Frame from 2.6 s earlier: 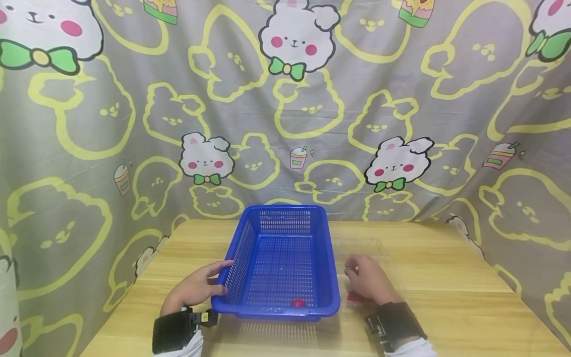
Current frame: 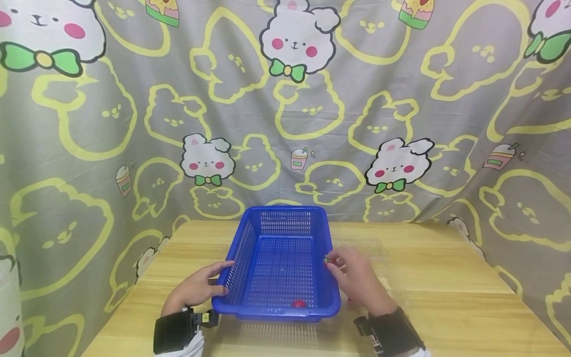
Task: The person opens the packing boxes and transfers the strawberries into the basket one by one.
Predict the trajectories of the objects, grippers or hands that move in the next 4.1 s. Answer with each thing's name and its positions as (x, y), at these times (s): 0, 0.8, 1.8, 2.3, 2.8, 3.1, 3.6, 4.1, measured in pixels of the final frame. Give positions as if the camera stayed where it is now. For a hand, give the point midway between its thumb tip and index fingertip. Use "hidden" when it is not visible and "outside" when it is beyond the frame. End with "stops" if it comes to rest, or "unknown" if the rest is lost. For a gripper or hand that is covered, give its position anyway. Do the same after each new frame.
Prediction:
red strawberry: (328, 263) (320, 267) (313, 280) (307, 302) stops
right hand: (329, 265) (319, 272) (313, 285) (317, 283) (329, 272) (338, 266) (351, 285) (351, 295)

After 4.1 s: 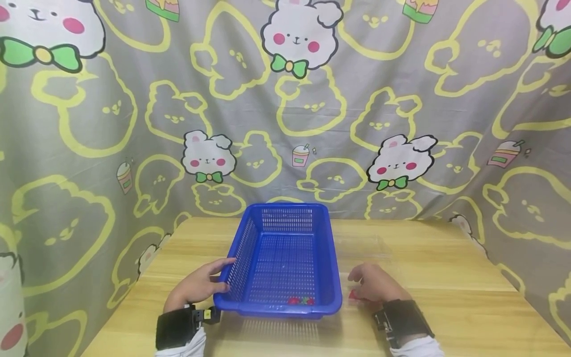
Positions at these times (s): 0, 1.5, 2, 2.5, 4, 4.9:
red strawberry: (355, 295) (350, 294) (348, 290) (348, 287) (348, 278) (348, 274)
right hand: (353, 292) (348, 301) (347, 296) (347, 294) (346, 284) (346, 281)

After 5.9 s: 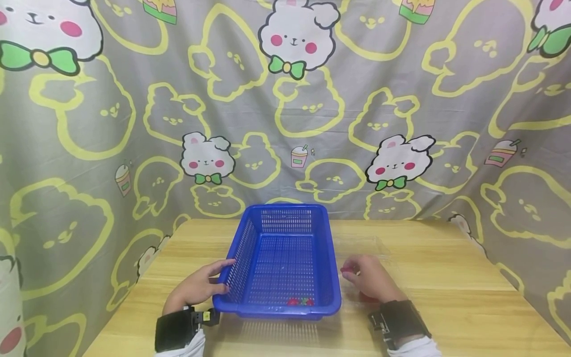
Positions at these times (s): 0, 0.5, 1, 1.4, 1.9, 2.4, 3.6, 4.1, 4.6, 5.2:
red strawberry: (346, 270) (346, 267) (346, 266) (345, 264) (345, 263) (345, 262) (342, 261) (339, 262) (332, 264) (325, 268)
right hand: (344, 276) (345, 273) (344, 270) (344, 269) (344, 268) (343, 266) (339, 267) (335, 268) (330, 271) (322, 275)

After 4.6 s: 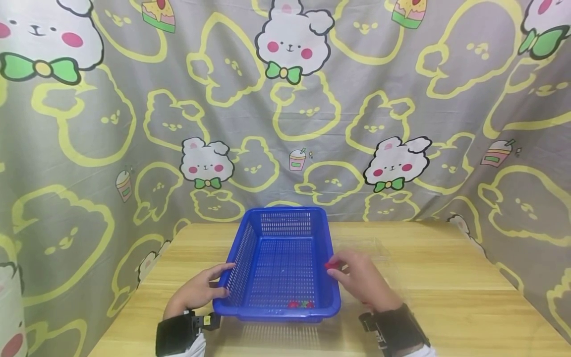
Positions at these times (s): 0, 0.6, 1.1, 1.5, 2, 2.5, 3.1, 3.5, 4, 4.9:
red strawberry: (331, 266) (324, 269) (318, 271) (314, 274) (310, 280) (299, 283) (285, 288) stops
right hand: (329, 272) (321, 276) (316, 278) (313, 281) (310, 286) (310, 287) (315, 280) (323, 274) (344, 263) (365, 295)

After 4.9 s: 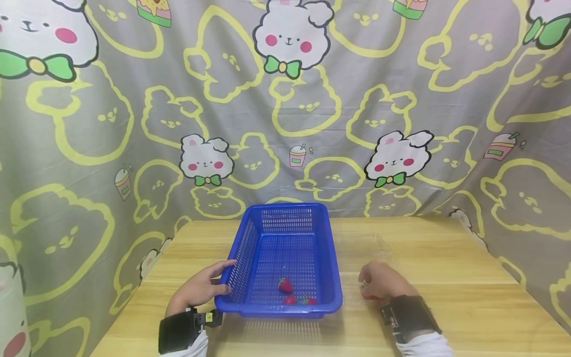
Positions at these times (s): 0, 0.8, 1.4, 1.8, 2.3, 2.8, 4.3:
red strawberry: (367, 294) (364, 291) (363, 287) (362, 284) (361, 282) (360, 280) (360, 275)
right hand: (367, 292) (365, 295) (364, 290) (362, 288) (361, 287) (359, 284) (360, 278)

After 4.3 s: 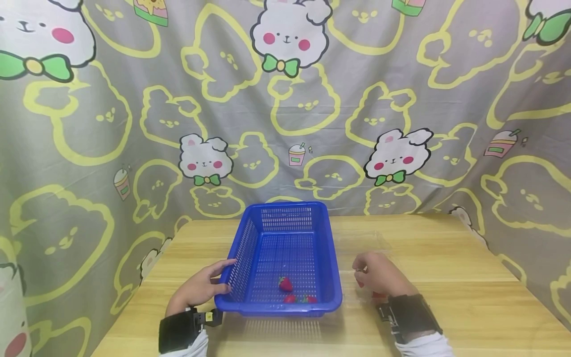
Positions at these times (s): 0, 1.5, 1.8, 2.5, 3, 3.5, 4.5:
red strawberry: (360, 274) (358, 271) (356, 270) (355, 270) (353, 268) (350, 268) (344, 269)
right hand: (359, 277) (356, 271) (355, 269) (353, 267) (350, 266) (347, 266) (340, 267)

